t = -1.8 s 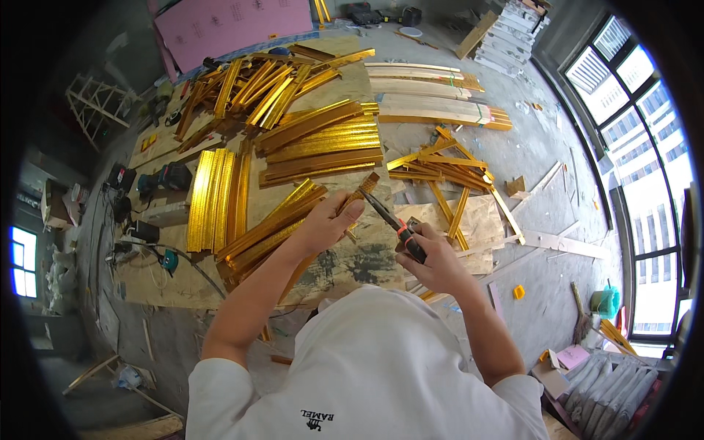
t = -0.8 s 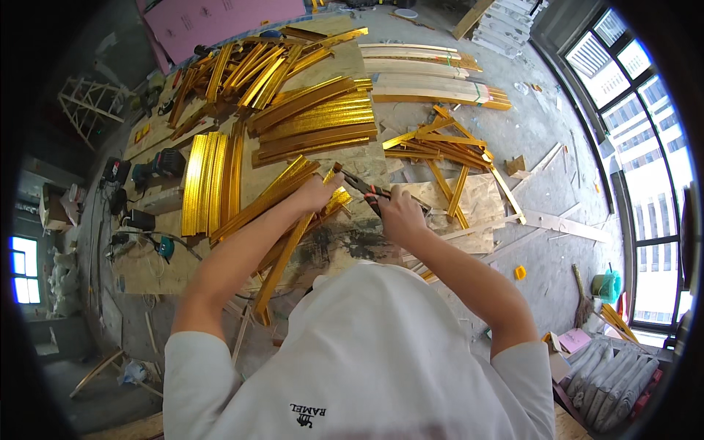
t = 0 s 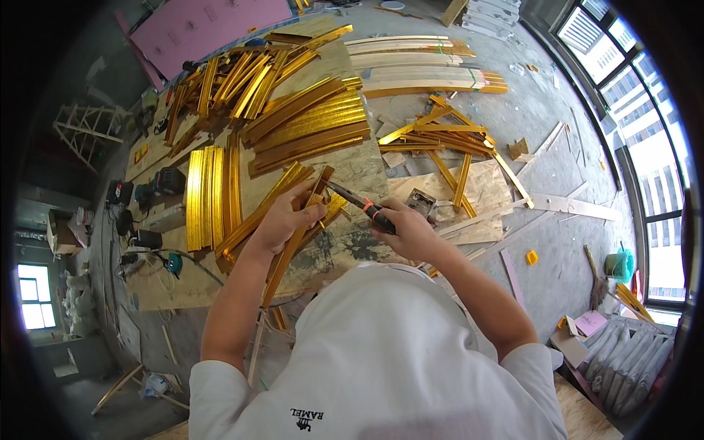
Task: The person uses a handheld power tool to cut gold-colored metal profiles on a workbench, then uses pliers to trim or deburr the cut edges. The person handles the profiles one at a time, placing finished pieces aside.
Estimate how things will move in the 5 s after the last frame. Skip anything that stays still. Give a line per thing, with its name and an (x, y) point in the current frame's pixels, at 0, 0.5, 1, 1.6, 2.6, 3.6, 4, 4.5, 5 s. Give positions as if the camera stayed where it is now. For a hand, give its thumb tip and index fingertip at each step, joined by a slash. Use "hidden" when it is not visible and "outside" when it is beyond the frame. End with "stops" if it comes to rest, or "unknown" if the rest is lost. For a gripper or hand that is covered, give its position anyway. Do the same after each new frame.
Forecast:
red and black long-nose pliers: (368, 208) (374, 208) (383, 199) (379, 216) (374, 191) (366, 190) (368, 192) (362, 202) (424, 230)
gold metal profile: (295, 232) (291, 237) (301, 153) (249, 157) (288, 220) (286, 218) (290, 216) (291, 180) (248, 212)
left hand: (326, 208)/(325, 185) (330, 212)/(321, 194) (273, 162)/(277, 151) (270, 87)/(275, 94) (339, 172)/(325, 185) (331, 188)/(327, 171) (332, 192)/(322, 159) (313, 188)/(307, 132) (312, 187)/(283, 155)
right hand: (375, 234)/(379, 224) (376, 236)/(390, 228) (377, 239)/(386, 226) (384, 234)/(384, 220) (386, 213)/(387, 206) (375, 214)/(380, 206) (375, 218)/(387, 208) (385, 226)/(376, 241) (422, 242)/(416, 250)

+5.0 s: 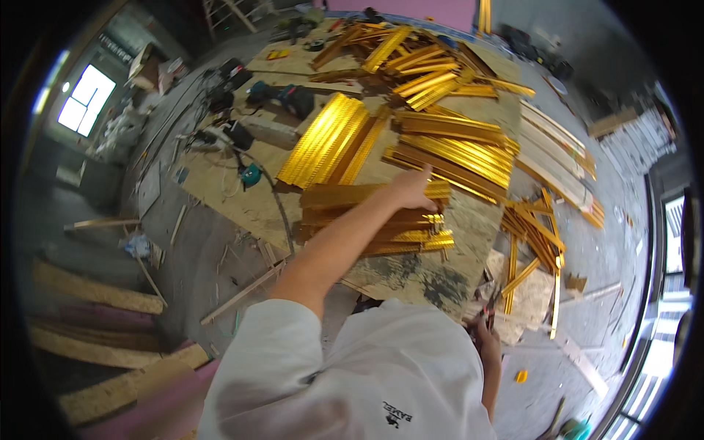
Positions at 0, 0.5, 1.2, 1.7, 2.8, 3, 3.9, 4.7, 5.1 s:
red and black long-nose pliers: (488, 310) (491, 320) (476, 343) (472, 347) (493, 292) (494, 293) (478, 272) (480, 272) (487, 286)
gold metal profile: (372, 196) (369, 191) (397, 187) stops
gold metal profile: (453, 129) (453, 129) (448, 127) (470, 137) (441, 254) (443, 253) (431, 254) (436, 254) (441, 258)
left hand: (432, 211)/(424, 164) (438, 219)/(433, 195) (439, 133)/(439, 125) (448, 136)/(450, 132) (499, 257)/(471, 241) (499, 260)/(467, 243) (477, 257)/(471, 235) (474, 264)/(474, 235) (471, 274)/(459, 248)
right hand: (481, 318)/(471, 320) (483, 327)/(474, 332) (467, 347)/(455, 347) (456, 348)/(451, 348) (479, 317)/(488, 302) (478, 322)/(484, 307) (468, 297)/(473, 287) (473, 293)/(478, 288) (477, 315)/(481, 316)

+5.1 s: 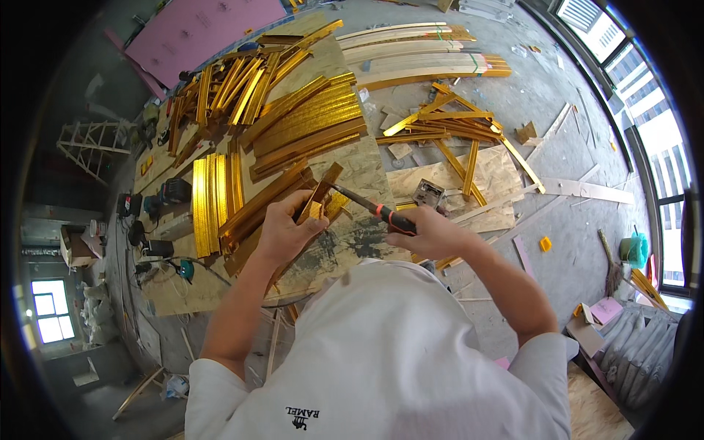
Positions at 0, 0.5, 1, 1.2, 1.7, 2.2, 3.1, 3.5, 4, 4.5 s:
red and black long-nose pliers: (378, 211) (356, 214) (337, 200) (358, 187) (351, 207) (363, 194) (357, 192) (352, 200) (355, 205) (381, 198)
gold metal profile: (297, 228) (189, 168) (204, 184) (265, 200) (280, 218) (278, 228) (257, 231) (276, 232) (274, 232) (264, 183)
left hand: (333, 218)/(320, 204) (128, 187)/(170, 122) (171, 239)/(194, 132) (234, 183)/(245, 157) (287, 156)/(307, 168) (311, 168)/(310, 185) (281, 173)/(282, 182) (308, 201)/(309, 183) (311, 211)/(305, 182) (292, 195)/(274, 173)
right hand: (388, 244)/(399, 240) (368, 244)/(358, 245) (346, 214)/(341, 232) (359, 210)/(364, 220) (362, 234)/(362, 219) (369, 228)/(372, 214) (368, 217)/(364, 203) (362, 226)/(363, 216) (365, 229)/(372, 222) (388, 217)/(383, 223)

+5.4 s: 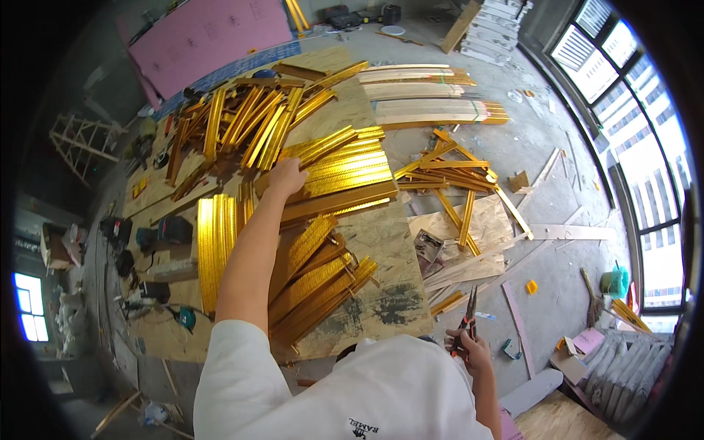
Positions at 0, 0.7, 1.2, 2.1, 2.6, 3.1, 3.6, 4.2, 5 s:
red and black long-nose pliers: (468, 322) (438, 261) (423, 274) (413, 280) (406, 274) (410, 281) (412, 280) (440, 314) (419, 289)
gold metal profile: (307, 155) (329, 187) (338, 285) (331, 291) (305, 293) (331, 304) (336, 306) (359, 290) (301, 216)
left hand: (307, 172)/(297, 166) (316, 204)/(318, 185) (362, 267)/(368, 260) (382, 259)/(364, 256) (356, 252)/(343, 245) (386, 295)/(370, 258) (395, 295)/(379, 260) (392, 335)/(386, 289) (319, 166)/(325, 180)
right hand: (464, 331)/(452, 332) (433, 288)/(436, 281) (427, 302)/(432, 293) (422, 311)/(419, 306) (413, 300)/(413, 285) (417, 309)/(417, 296) (419, 305)/(421, 294) (456, 343)/(453, 342) (437, 302)/(430, 287)

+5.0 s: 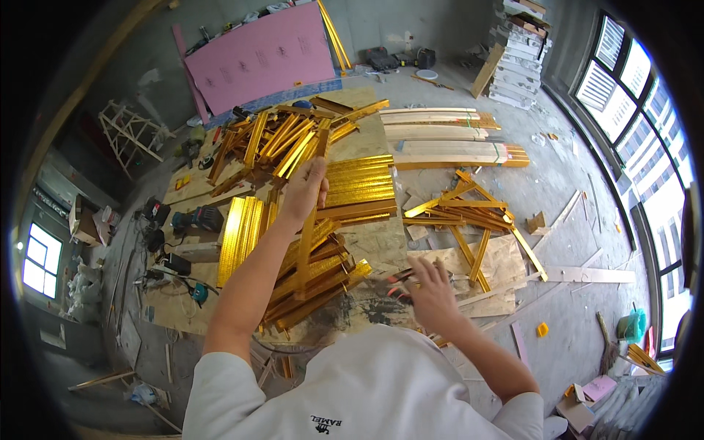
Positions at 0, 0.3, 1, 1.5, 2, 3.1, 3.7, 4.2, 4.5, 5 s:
red and black long-nose pliers: (400, 283) (420, 252) (412, 265) (389, 248) (393, 266) (396, 282) (443, 303) (448, 325) (443, 330) (432, 251)
gold metal profile: (311, 209) (342, 256) (331, 266) (313, 275) (333, 273) (361, 256) (295, 248) stops
gold metal profile: (347, 210) (347, 210) (347, 210) (347, 210) (347, 210) (347, 210) (347, 210) (353, 213) (340, 217) (359, 234)
left hand: (321, 160)/(328, 176) (370, 213)/(369, 222) (382, 235)/(366, 249) (359, 229)/(349, 236) (358, 256)/(359, 241) (348, 276)/(350, 247) (315, 257)/(299, 238) (329, 228)/(326, 213) (320, 211)/(316, 196) (320, 268)/(321, 251)
right hand: (416, 297)/(410, 282) (422, 280)/(422, 269) (414, 296)/(413, 286) (404, 267)/(403, 255) (396, 290)/(400, 280) (412, 311)/(410, 316) (440, 313)/(432, 317) (443, 334)/(435, 337) (436, 339)/(429, 340) (425, 277)/(426, 263)

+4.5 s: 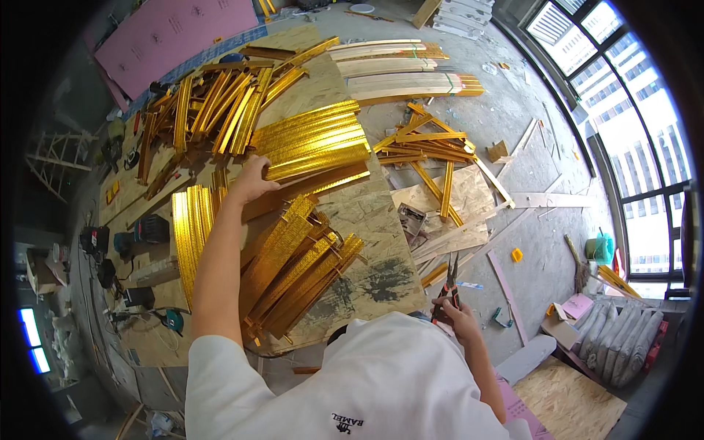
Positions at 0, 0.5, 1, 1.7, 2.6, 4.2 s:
red and black long-nose pliers: (449, 290) (446, 225) (431, 252) (427, 262) (400, 246) (426, 259)
gold metal profile: (307, 188) (358, 222) (351, 280) (353, 282) (331, 291) (363, 210)
left hand: (279, 185)/(269, 167) (315, 271)/(306, 248) (395, 232)/(383, 233) (394, 241)/(374, 247) (361, 239)/(351, 237) (296, 186)/(292, 173)
right hand: (444, 302)/(435, 303) (444, 257)/(440, 238) (434, 281)/(435, 267) (433, 295)/(428, 279) (408, 273)/(407, 258) (427, 289)/(432, 275)

